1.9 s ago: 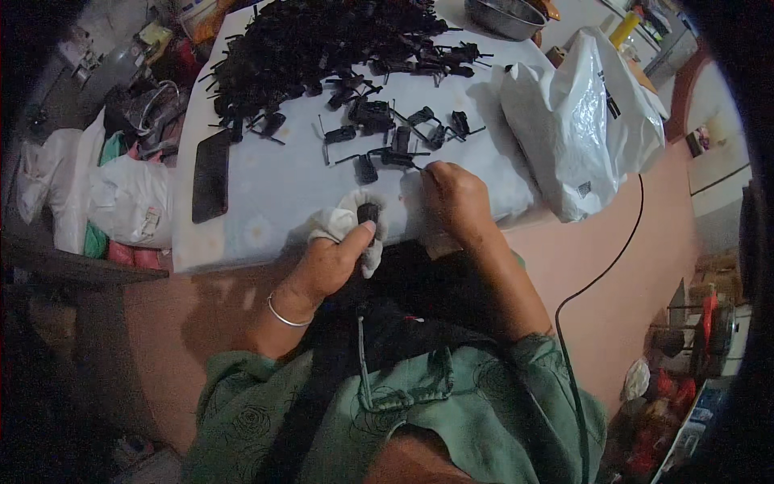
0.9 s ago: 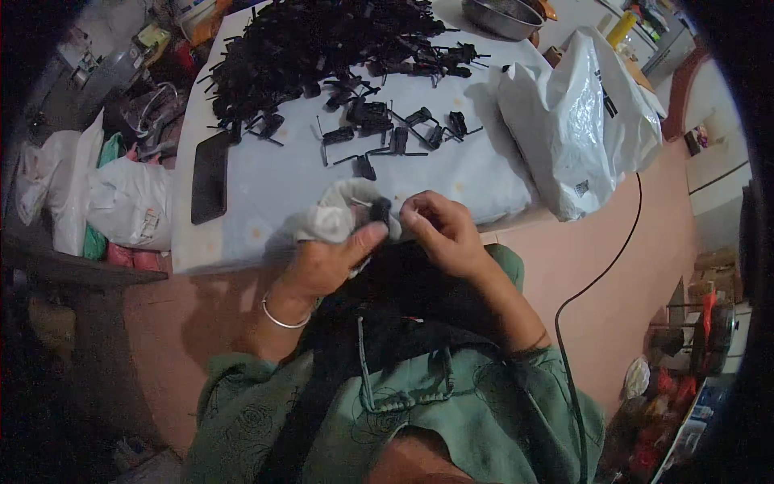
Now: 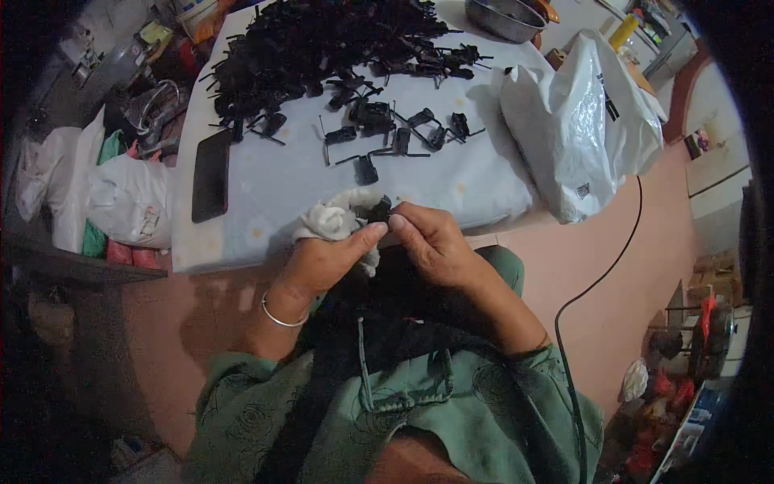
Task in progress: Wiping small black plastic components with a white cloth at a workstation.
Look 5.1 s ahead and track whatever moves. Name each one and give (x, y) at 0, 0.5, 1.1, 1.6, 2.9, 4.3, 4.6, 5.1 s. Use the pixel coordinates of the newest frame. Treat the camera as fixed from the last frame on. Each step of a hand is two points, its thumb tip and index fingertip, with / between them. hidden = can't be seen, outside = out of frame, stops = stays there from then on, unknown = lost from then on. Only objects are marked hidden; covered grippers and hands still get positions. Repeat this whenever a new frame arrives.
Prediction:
white cloth: (336, 219) (339, 223) (334, 226) (340, 237) (338, 223) (340, 214) (339, 217) (344, 232)
black plastic component: (380, 211) (376, 215) (370, 209) (369, 216) (363, 215) hidden hidden hidden
black plastic component: (365, 169) (365, 169) (365, 169) (365, 169) (365, 169) (378, 211) (378, 210) (383, 220)
right hand: (391, 222)/(399, 229) (383, 221)/(392, 232) (380, 212)/(379, 240) (373, 211)/(370, 232) (386, 223)/(392, 238) (382, 240)/(385, 219) (382, 246)/(394, 239) (387, 223)/(395, 234)

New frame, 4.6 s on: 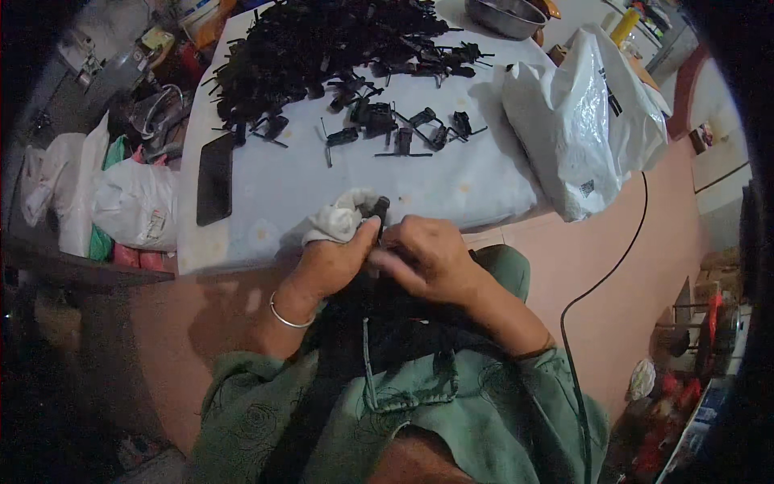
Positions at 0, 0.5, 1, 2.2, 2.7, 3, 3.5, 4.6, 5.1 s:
white cloth: (341, 218) (346, 233) (335, 214) (336, 218) (334, 207) (344, 221) (345, 231) (339, 215) (347, 222)
black plastic component: (380, 211) (384, 220) (360, 203) hidden hidden hidden hidden hidden hidden
black plastic component: (403, 142) (403, 142) (403, 142) (409, 145) (372, 199) (383, 207) (378, 214) (367, 206) (374, 213)
left hand: (373, 224)/(375, 202) (382, 235)/(379, 210) (363, 214)/(363, 201) (376, 217)/(375, 192) (368, 205)/(371, 194) (381, 226)/(384, 203) (382, 228)/(383, 210) (367, 213)/(374, 191) (375, 226)/(383, 204)
right hand: (384, 246)/(395, 239) (389, 223)/(397, 235) (393, 239)/(394, 231) (422, 168)/(429, 163) (387, 235)/(396, 224) (387, 214)/(398, 221) (382, 215)/(385, 232) (403, 229)/(401, 221) (392, 222)/(401, 228)

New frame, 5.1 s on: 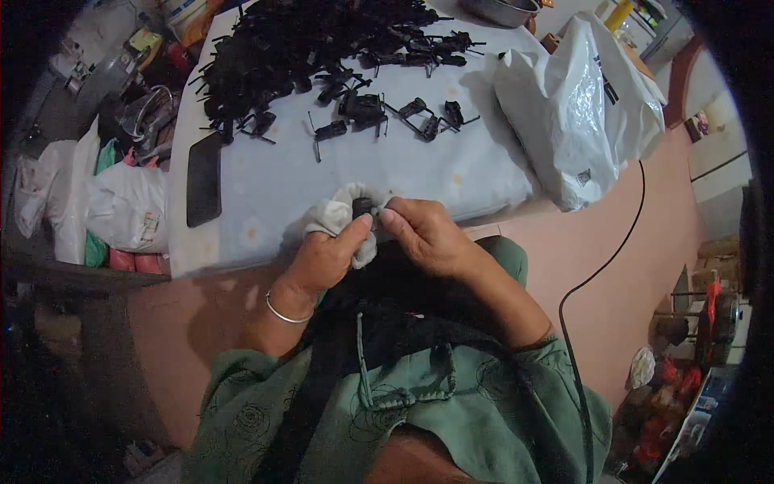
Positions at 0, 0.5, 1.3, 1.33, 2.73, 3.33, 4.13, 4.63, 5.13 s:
white cloth: (337, 217) (348, 233) (331, 208) (330, 209) (345, 219) (344, 226) (337, 214) (347, 219) (346, 227)
black plastic component: (363, 208) (376, 217) hidden hidden hidden hidden hidden hidden hidden
black plastic component: (452, 114) (452, 114) (383, 174) (382, 172) (375, 211) (377, 209) (357, 207) (370, 213) (373, 212)
black plastic component: (429, 127) (429, 127) (378, 149) stops
left hand: (366, 220)/(374, 198) (379, 232)/(384, 212) (368, 200)/(370, 180) (368, 200)/(369, 182) (387, 225)/(387, 194) (382, 219)/(380, 196) (362, 216)/(364, 206) (375, 226)/(383, 206) (379, 227)/(379, 200)
right hand: (383, 216)/(392, 221) (390, 205)/(395, 217) (409, 209)/(403, 197) (412, 203)/(408, 192) (389, 200)/(393, 195) (383, 208)/(386, 223) (404, 240)/(407, 235) (391, 219)/(401, 227) (386, 202)/(396, 219)

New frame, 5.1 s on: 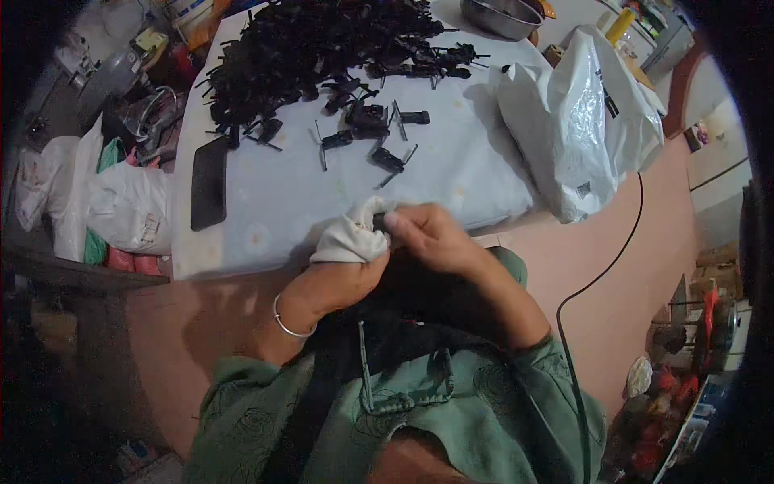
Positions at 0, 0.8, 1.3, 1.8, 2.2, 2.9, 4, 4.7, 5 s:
white cloth: (351, 235) (345, 217) (338, 223) (347, 226) (346, 234) (346, 225) (351, 228) (326, 220) (349, 227)
black plastic component: (387, 160) (361, 161) (397, 174) (386, 222) (379, 216) (376, 214) (376, 217) hidden hidden
black plastic component: (370, 131) (370, 131) (370, 131) (370, 131) (370, 131) (370, 131) (370, 131) (374, 157) (405, 188)
left hand: (382, 236)/(383, 210) (348, 204)/(372, 194) (378, 222)/(381, 197) (388, 233)/(389, 209) (380, 227)/(380, 203) (374, 221)/(379, 199) (381, 236)/(388, 215) (363, 218)/(361, 204) (383, 231)/(383, 207)
right hand: (390, 211)/(399, 228) (392, 184)/(395, 172) (423, 204)/(417, 192) (394, 211)/(400, 216) (381, 218)/(384, 234) (396, 225)/(398, 222) (385, 224)/(391, 240) (390, 154)/(403, 153) (424, 174)/(429, 180)

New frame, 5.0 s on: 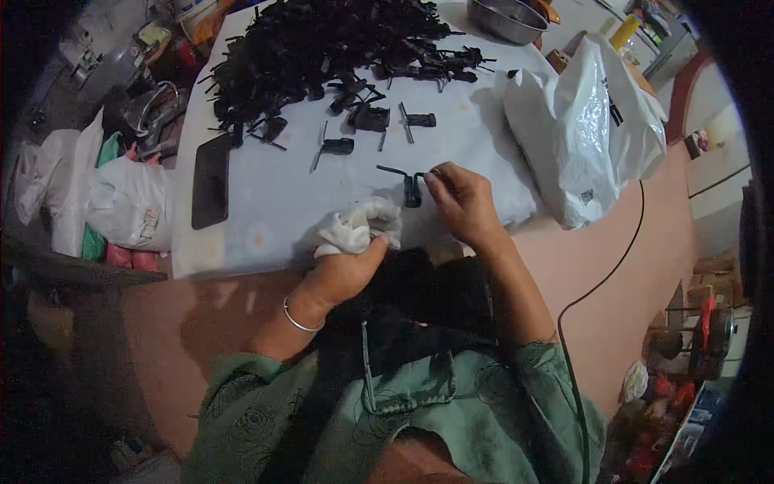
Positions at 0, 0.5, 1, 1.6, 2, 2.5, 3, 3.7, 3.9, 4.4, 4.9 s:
white cloth: (354, 229) (350, 229) (342, 208) (343, 221) (347, 232) (353, 241) (341, 220) (350, 229) (350, 230) (358, 237) (326, 231)
black plastic component: (412, 191) (425, 222) (385, 216) (391, 219) (395, 218) (391, 226) (373, 211) (381, 223) (380, 223) (384, 224) hidden
left hand: (389, 233)/(389, 210) (402, 246)/(404, 213) (385, 206)/(375, 195) (379, 227)/(378, 212) (382, 229)/(386, 211) (388, 234)/(388, 215) (378, 220)/(376, 206) (381, 235)/(385, 210) (381, 236)/(384, 215) (384, 237)/(388, 216) (365, 227)/(366, 207)
right hand: (430, 177)/(436, 183) (433, 212)/(433, 223) (404, 241)/(409, 219) (382, 273)/(380, 253) (391, 239)/(401, 229) (394, 225)/(400, 237) (400, 230)/(399, 224) (393, 228)/(397, 234) (395, 229)/(402, 235) (387, 232)/(396, 240) (364, 162)/(372, 150)

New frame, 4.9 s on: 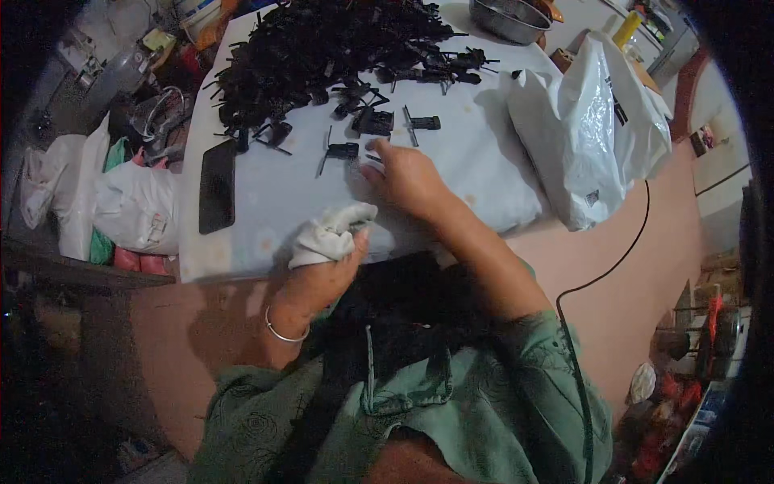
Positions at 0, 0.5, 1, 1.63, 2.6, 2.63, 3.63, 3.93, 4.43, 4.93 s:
white cloth: (329, 236) (331, 222) (337, 225) (336, 222) (358, 236) (360, 237) (354, 214) (352, 225) (355, 236) (343, 216)
black plastic component: (424, 123) (424, 123) (424, 123) (424, 123) (424, 123) (424, 123) (384, 208) (390, 212) (387, 216) (366, 200)
black plastic component: (343, 151) (370, 217) (373, 211) (364, 209) (381, 222) (382, 223) hidden hidden hidden hidden
left hand: (367, 231)/(368, 211) (361, 229)/(365, 209) (372, 228)/(371, 204) (377, 218)/(369, 200) (385, 239)/(387, 222) (386, 240)/(388, 224) (373, 204)/(380, 198) (383, 222)/(384, 204) (387, 228)/(383, 212) (369, 213)/(367, 192)
right hand: (366, 167)/(374, 154) (379, 224)/(380, 204) (382, 213)/(395, 218) (388, 215)/(388, 230) (385, 227)/(392, 238) (385, 227)/(393, 238) (401, 242)/(409, 230) (394, 215)/(407, 214) (390, 219)/(394, 236) (405, 231)/(403, 230)

